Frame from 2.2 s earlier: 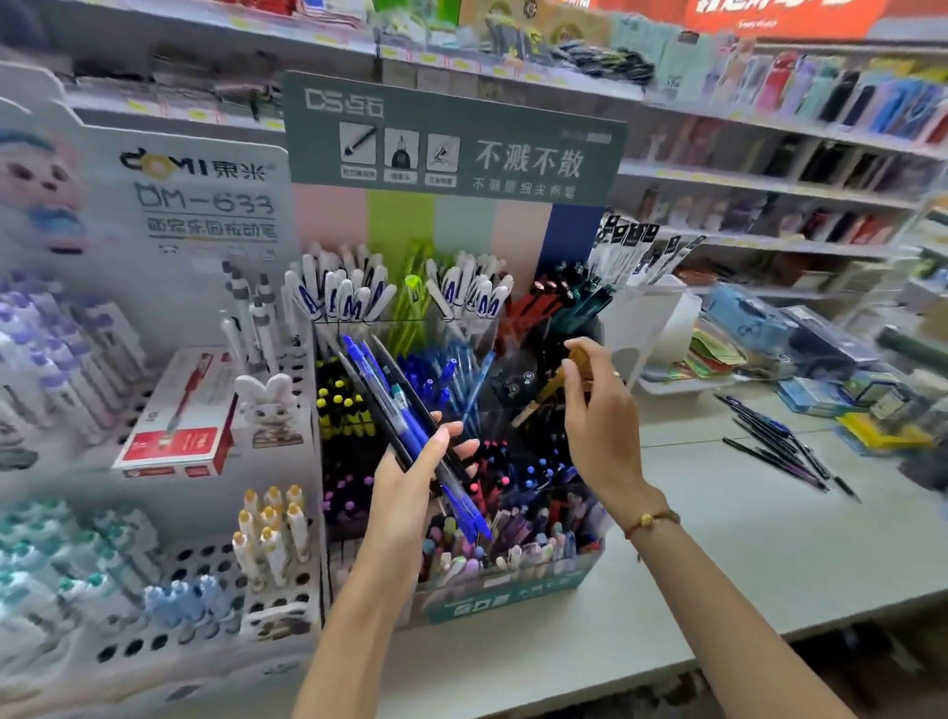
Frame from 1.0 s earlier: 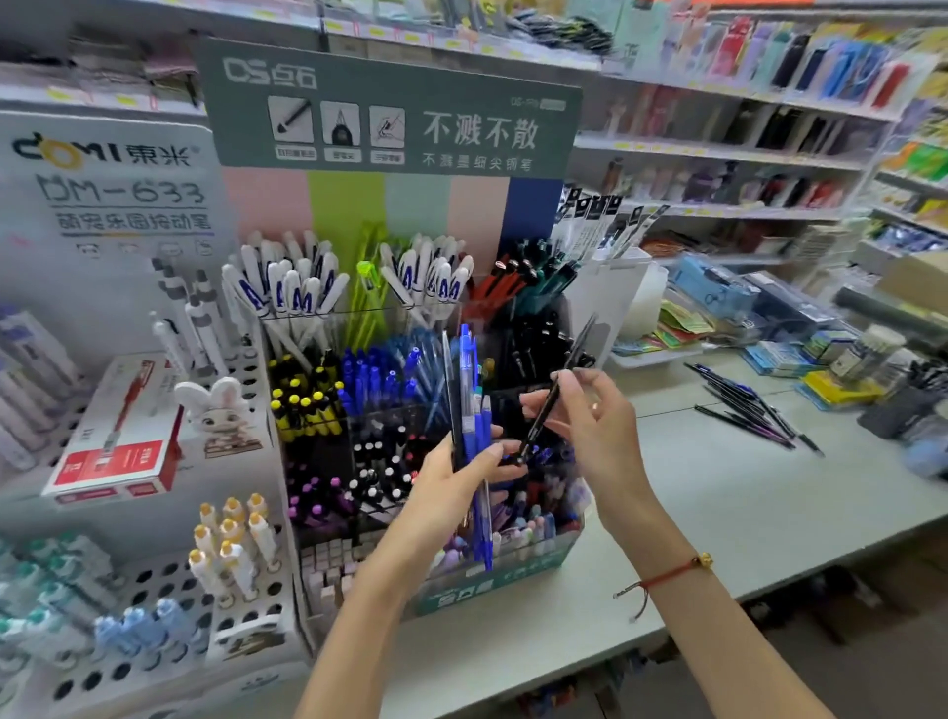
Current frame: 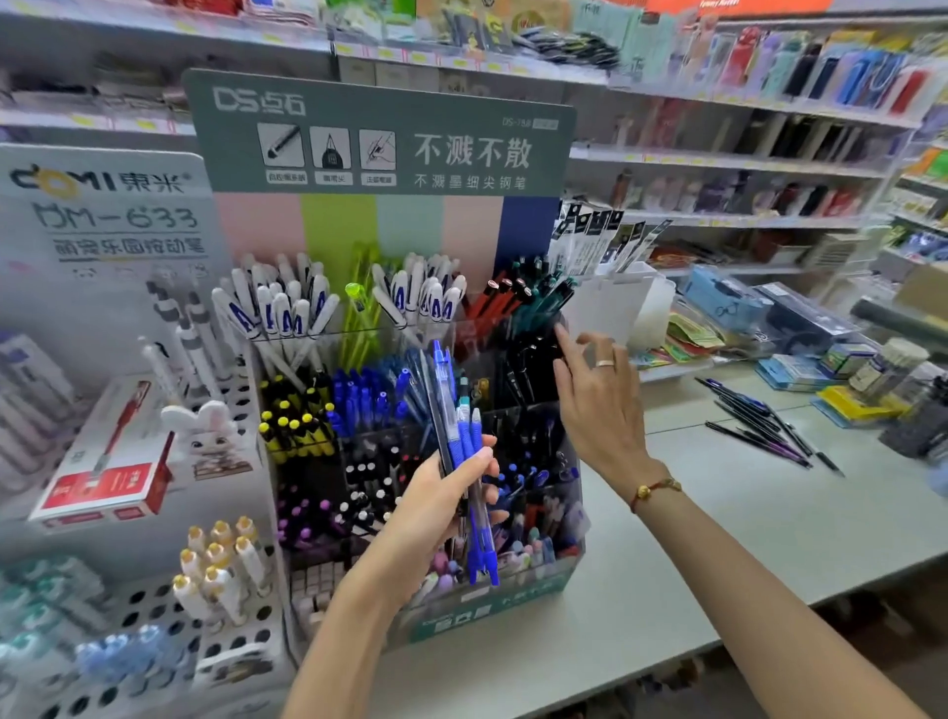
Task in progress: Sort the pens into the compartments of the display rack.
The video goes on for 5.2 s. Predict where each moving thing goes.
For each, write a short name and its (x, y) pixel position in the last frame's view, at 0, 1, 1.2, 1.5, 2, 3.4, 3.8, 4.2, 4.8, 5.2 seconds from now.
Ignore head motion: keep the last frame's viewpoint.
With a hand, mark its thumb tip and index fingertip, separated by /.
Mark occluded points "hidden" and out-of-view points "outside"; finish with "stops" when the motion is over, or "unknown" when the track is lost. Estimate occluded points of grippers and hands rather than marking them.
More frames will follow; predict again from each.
bunch of blue and black pens: (464, 452) (485, 465) (475, 462) (464, 458) (470, 463) (367, 440) (244, 431) (251, 432) (250, 430) (257, 427)
black pen: hidden (600, 317) (626, 365) (610, 358) (583, 355) hidden hidden hidden hidden hidden
blue ballpoint pen: hidden hidden hidden hidden hidden (447, 446) (412, 361) (387, 350) (365, 350) (365, 350)
blue ballpoint pen: hidden hidden hidden hidden hidden (422, 454) (421, 387) (407, 371) (415, 343) (391, 370)
blue ballpoint pen: hidden hidden hidden hidden hidden (305, 426) (228, 416) (235, 415) (236, 415) (245, 414)
teal pen: hidden hidden hidden hidden hidden (350, 422) (267, 435) (272, 434) (273, 434) (280, 431)
left hand: (494, 448)/(502, 437) (512, 469)/(526, 462) (505, 465)/(516, 457) (491, 450)/(502, 442) (491, 447)/(506, 437) (391, 424)/(412, 412) (293, 439)/(303, 452) (298, 440)/(309, 451) (299, 438)/(312, 447) (308, 436)/(321, 442)
right hand: (561, 357)/(565, 325) (611, 370)/(594, 361) (591, 382)/(581, 370) (558, 373)/(560, 370) (546, 368)/(565, 366) (467, 447)/(455, 445) (423, 366)/(424, 349) (376, 355)/(389, 347) (426, 288)/(422, 282) (390, 337)/(391, 338)

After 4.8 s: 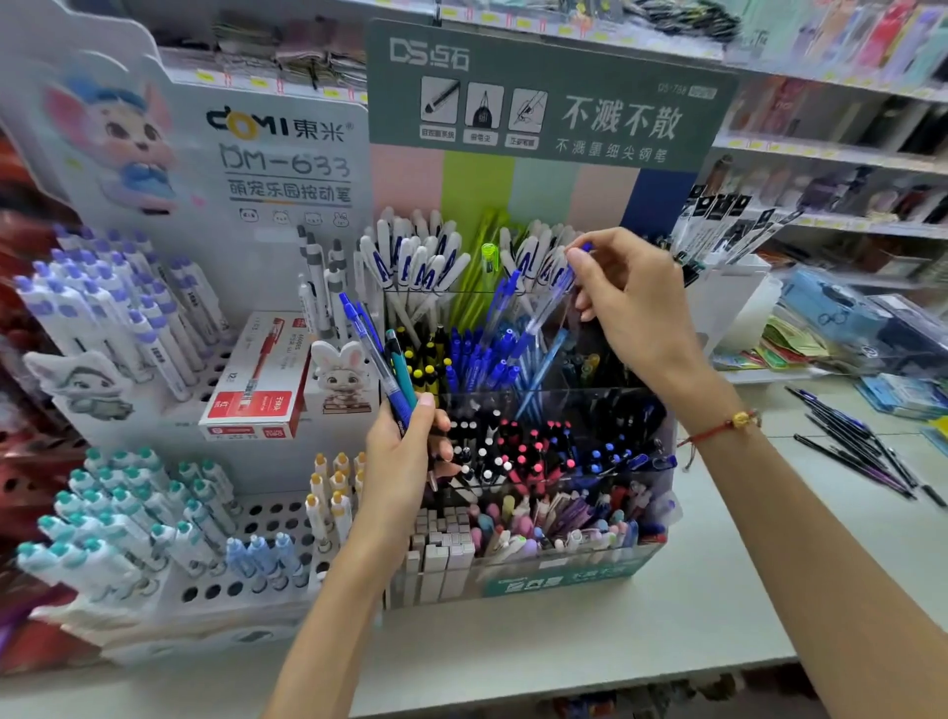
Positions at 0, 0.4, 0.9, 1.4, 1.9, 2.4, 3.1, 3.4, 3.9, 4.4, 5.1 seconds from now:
bunch of blue and black pens: (385, 372) (391, 370) (402, 376) (402, 369) (391, 364) (453, 379) (385, 390) (396, 390) (410, 376) (410, 376) hidden
blue ballpoint pen: (496, 314) (496, 314) (496, 314) (491, 313) (469, 346) hidden hidden hidden hidden hidden hidden
blue ballpoint pen: (545, 308) (511, 334) (514, 340) hidden hidden hidden hidden hidden hidden hidden hidden
blue ballpoint pen: (375, 357) (382, 357) (392, 364) (391, 355) (383, 350) (458, 357) (532, 330) (517, 330) (505, 352) hidden hidden
teal pen: (404, 379) (410, 378) (422, 383) (416, 379) (407, 375) (401, 380) (392, 386) (403, 386) (418, 371) (417, 375) (586, 378)
black pen: hidden hidden hidden hidden hidden hidden (374, 368) (385, 367) (400, 354) (399, 355) (537, 359)
left hand: (427, 386)/(437, 396) (435, 385)/(445, 393) (446, 391)/(457, 396) (441, 392)/(447, 402) (429, 388)/(436, 392) (471, 401)/(471, 412) (390, 396)/(420, 399) (402, 392)/(430, 399) (414, 379)/(444, 387) (412, 387)/(441, 397) (534, 399)/(559, 388)
right hand: (567, 254)/(561, 248) (515, 301)/(515, 302) (506, 313)/(517, 317) (479, 274)/(493, 285) (461, 333)/(486, 342) (431, 316)/(459, 295) (547, 311)/(555, 293) (532, 309)/(529, 303) (502, 346)/(507, 341) (476, 366)/(476, 330) (590, 340)/(579, 348)

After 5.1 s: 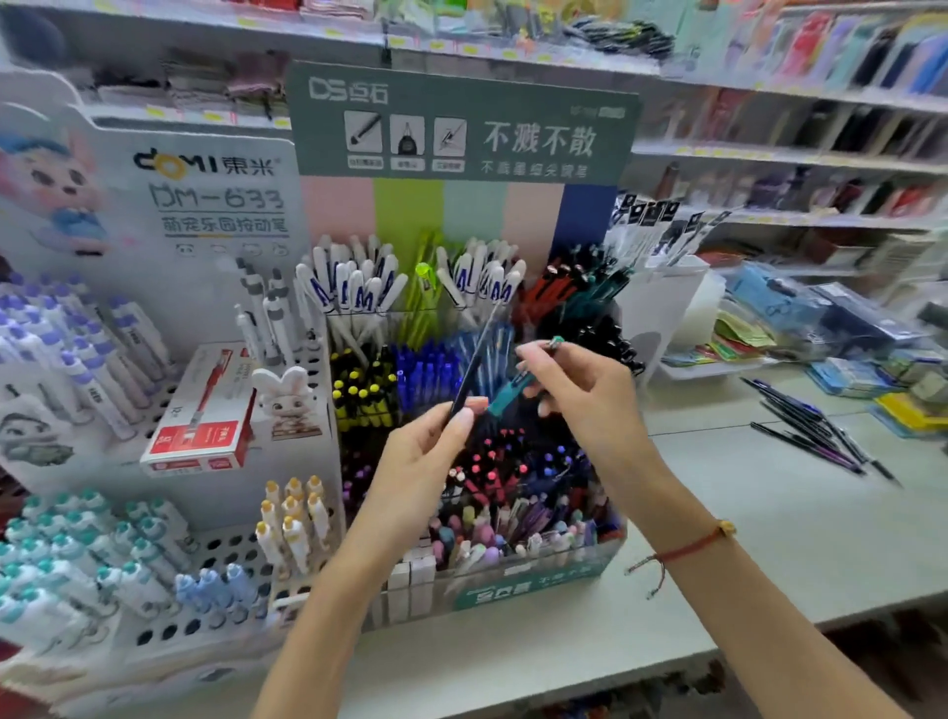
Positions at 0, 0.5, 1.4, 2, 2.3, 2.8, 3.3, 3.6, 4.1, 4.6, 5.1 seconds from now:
teal pen: (517, 385) (597, 408) (661, 249) (587, 264) hidden hidden hidden hidden hidden hidden hidden
black pen: (471, 371) (369, 427) (447, 351) (482, 349) (553, 316) (639, 336) hidden hidden hidden hidden hidden
white and black pen: hidden hidden hidden hidden hidden hidden hidden hidden (880, 441) (860, 445) (874, 456)
left hand: (471, 409)/(494, 396) (353, 448)/(393, 438) (453, 368)/(467, 354) (503, 360)/(493, 344) (596, 325)/(592, 315) (547, 384)/(560, 348) (571, 383)/(585, 343) (745, 404)/(752, 392) (776, 439)/(784, 424) (816, 455)/(807, 442) (816, 460)/(793, 448)
right hand: (518, 349)/(509, 357) (643, 385)/(651, 380) (702, 231)/(717, 220) (593, 272)/(593, 245) (614, 322)/(602, 325) (633, 332)/(636, 328) (631, 384)/(642, 330) (767, 457)/(758, 456) (862, 468)/(870, 453) (859, 458)/(857, 449) (872, 470)/(871, 464)

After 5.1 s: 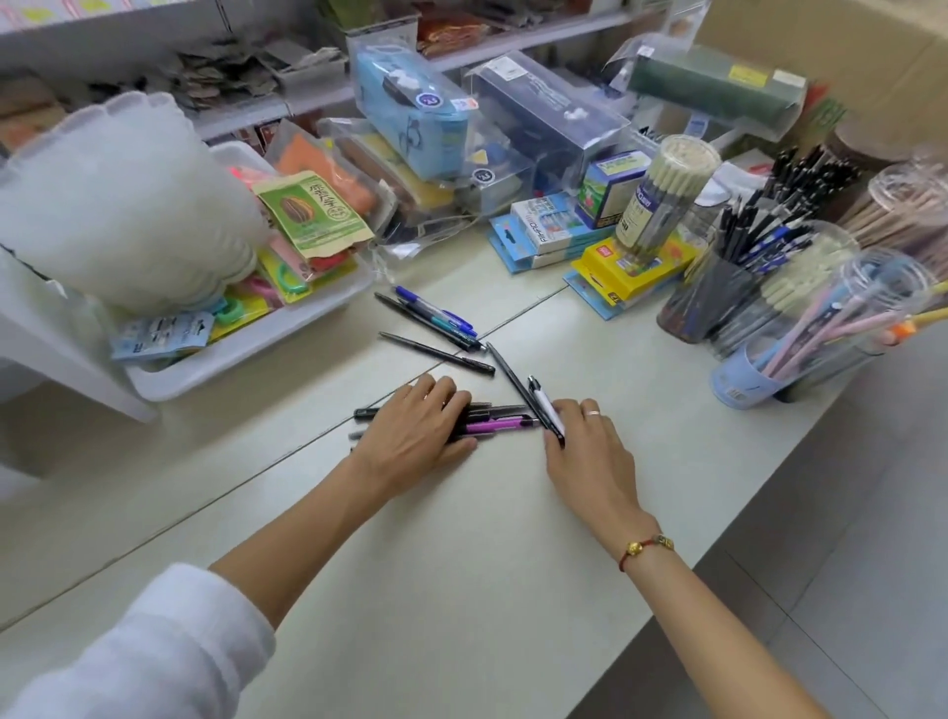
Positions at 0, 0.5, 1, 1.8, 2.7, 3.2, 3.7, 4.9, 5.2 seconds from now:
bunch of black and purple pens: (447, 420) (350, 517) (182, 604) outside hidden hidden hidden hidden hidden
white and black pen: (547, 408) (464, 526) (356, 548) outside hidden hidden hidden hidden hidden
black pen: (521, 390) (426, 498) (333, 532) outside hidden hidden hidden hidden hidden
purple and black pen: (489, 426) (383, 520) (95, 572) outside hidden hidden hidden hidden hidden
left hand: (471, 440)/(447, 418) (323, 529)/(344, 504) (175, 533)/(188, 536) outside unknown
right hand: (550, 427)/(555, 405) (470, 542)/(461, 502) (378, 554)/(389, 533) outside unknown

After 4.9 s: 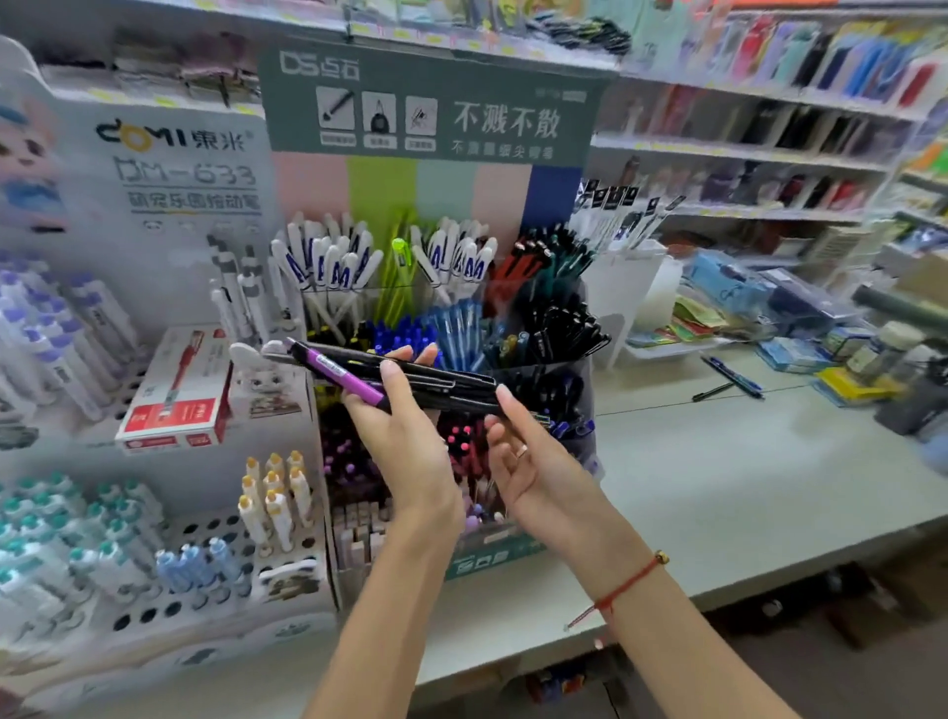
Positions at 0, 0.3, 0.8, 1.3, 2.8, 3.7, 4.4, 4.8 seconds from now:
bunch of black and purple pens: (407, 383) (457, 360) (455, 375) (466, 382) (458, 378) (480, 386) (490, 417) (477, 411)
pair of black pens: (467, 406) (557, 386) (654, 310) (601, 326) hidden hidden hidden hidden
black pen: hidden hidden hidden hidden hidden (515, 383) (589, 318) hidden
purple and black pen: (353, 383) (402, 360) (414, 369) (426, 367) (412, 349) (451, 357) (456, 369) (438, 367)
left hand: (384, 364)/(392, 349) (434, 340)/(443, 341) (448, 357)/(437, 344) (460, 366)/(476, 355) (440, 350)/(453, 347) (475, 364)/(489, 357) (487, 378)/(504, 365) (477, 370)/(496, 352)
right hand: (489, 393)/(477, 408) (595, 361)/(570, 367) (662, 277)/(658, 301) (598, 304)/(593, 301) (637, 341)/(630, 337) (533, 400)/(519, 393) (578, 314)/(592, 314) (575, 337)/(579, 308)

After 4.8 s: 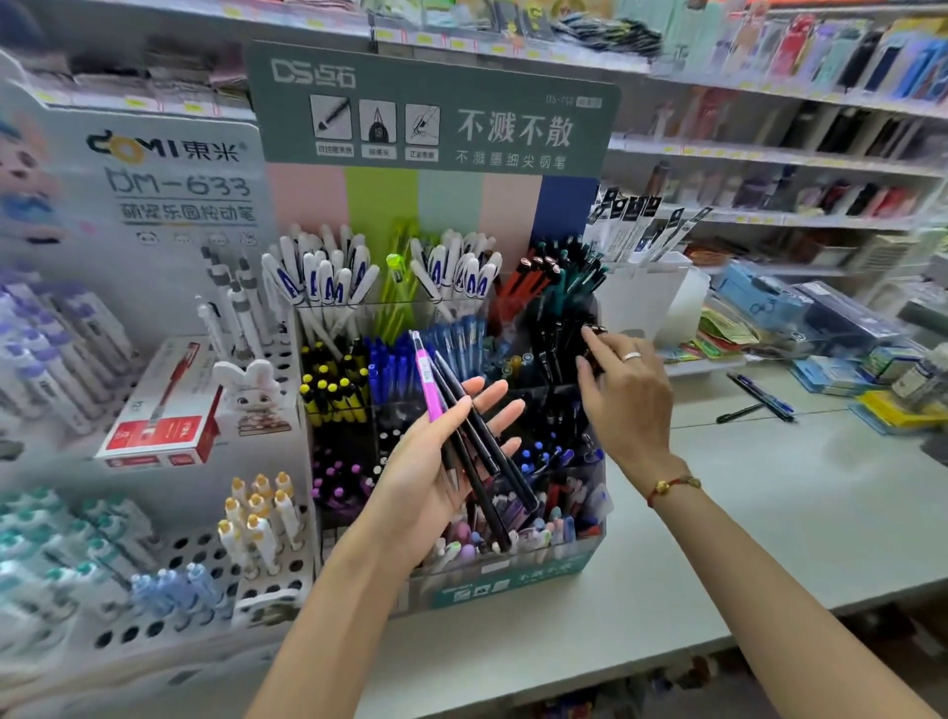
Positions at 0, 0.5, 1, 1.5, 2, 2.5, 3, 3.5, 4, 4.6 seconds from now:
bunch of black and purple pens: (471, 440) (466, 410) (487, 413) (444, 429) (463, 445) (459, 447) (457, 445) (465, 448) hidden hidden
pair of black pens: hidden (481, 396) (495, 395) (637, 389) (595, 320) (554, 345) (620, 323) (580, 349) hidden hidden
black pen: hidden hidden hidden (463, 476) (476, 473) (469, 462) (464, 460) (480, 471) (475, 418) (632, 328)
purple and black pen: (431, 391) (421, 383) (464, 389) (412, 376) (428, 389) (426, 390) (421, 392) (421, 396) (385, 377) (434, 411)
left hand: (472, 397)/(495, 377) (467, 376)/(485, 349) (501, 387)/(521, 364) (442, 372)/(466, 368) (461, 379)/(486, 371) (460, 381)/(485, 370) (453, 384)/(476, 370) (456, 389)/(481, 389) (419, 365)/(438, 345) (432, 400)/(455, 427)
right hand: (585, 358)/(591, 327) (537, 418)/(533, 412) (513, 430)/(515, 402) (683, 402)/(669, 385) (599, 278)/(605, 273) (553, 345)/(547, 320) (681, 265)/(681, 242) (593, 324)/(604, 301) (515, 413)/(481, 422) (654, 305)/(653, 287)

